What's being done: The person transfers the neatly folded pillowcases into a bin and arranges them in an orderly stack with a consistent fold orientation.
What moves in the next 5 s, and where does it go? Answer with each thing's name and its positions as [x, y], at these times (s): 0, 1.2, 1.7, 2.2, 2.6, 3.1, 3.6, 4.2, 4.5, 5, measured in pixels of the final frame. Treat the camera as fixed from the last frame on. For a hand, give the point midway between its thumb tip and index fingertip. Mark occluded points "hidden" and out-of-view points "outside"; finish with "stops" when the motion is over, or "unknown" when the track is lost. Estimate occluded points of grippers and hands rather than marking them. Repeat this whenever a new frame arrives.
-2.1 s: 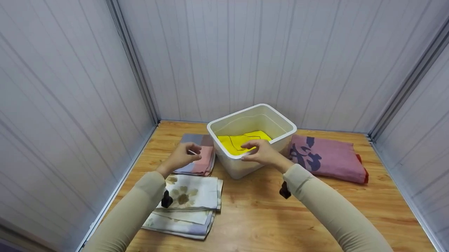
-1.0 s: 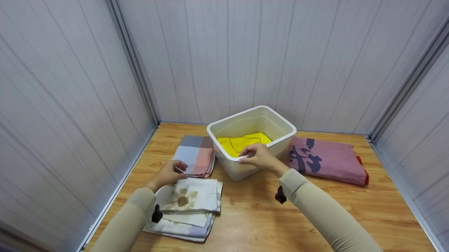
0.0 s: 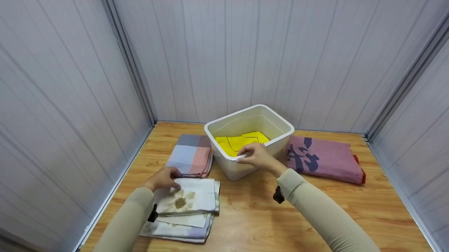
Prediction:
white floral folded pillowcase: [182, 208] [183, 207] [192, 206] [200, 199] [208, 197] [220, 190] [225, 186] [231, 187] [238, 183] [244, 184]
left hand: [178, 182] [179, 180] [188, 176] [193, 173] [201, 171] [210, 167] [214, 163] [215, 163] [215, 162] [214, 171]
right hand: [235, 157] [235, 157] [235, 157] [242, 151] [245, 156] [246, 167] [249, 178] [255, 178] [259, 171] [258, 168]

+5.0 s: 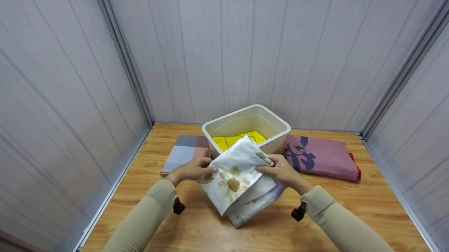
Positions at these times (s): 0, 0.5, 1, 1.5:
white floral folded pillowcase: [241, 182] [245, 178] [245, 169] hidden
left hand: [212, 170] [206, 177] [207, 155] unknown
right hand: [256, 166] [260, 163] [265, 155] unknown

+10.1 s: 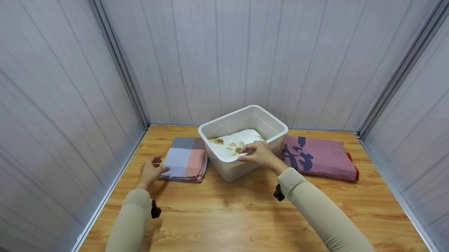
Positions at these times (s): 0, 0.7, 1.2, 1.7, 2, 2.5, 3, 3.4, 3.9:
blue and pink checked folded pillowcase: [184, 159] [184, 159] [185, 159] [185, 159] [184, 159] [178, 160] [174, 157] [171, 156] hidden
left hand: [163, 161] [163, 164] [164, 166] [166, 166] [164, 162] [158, 152] [154, 145] [153, 141] unknown

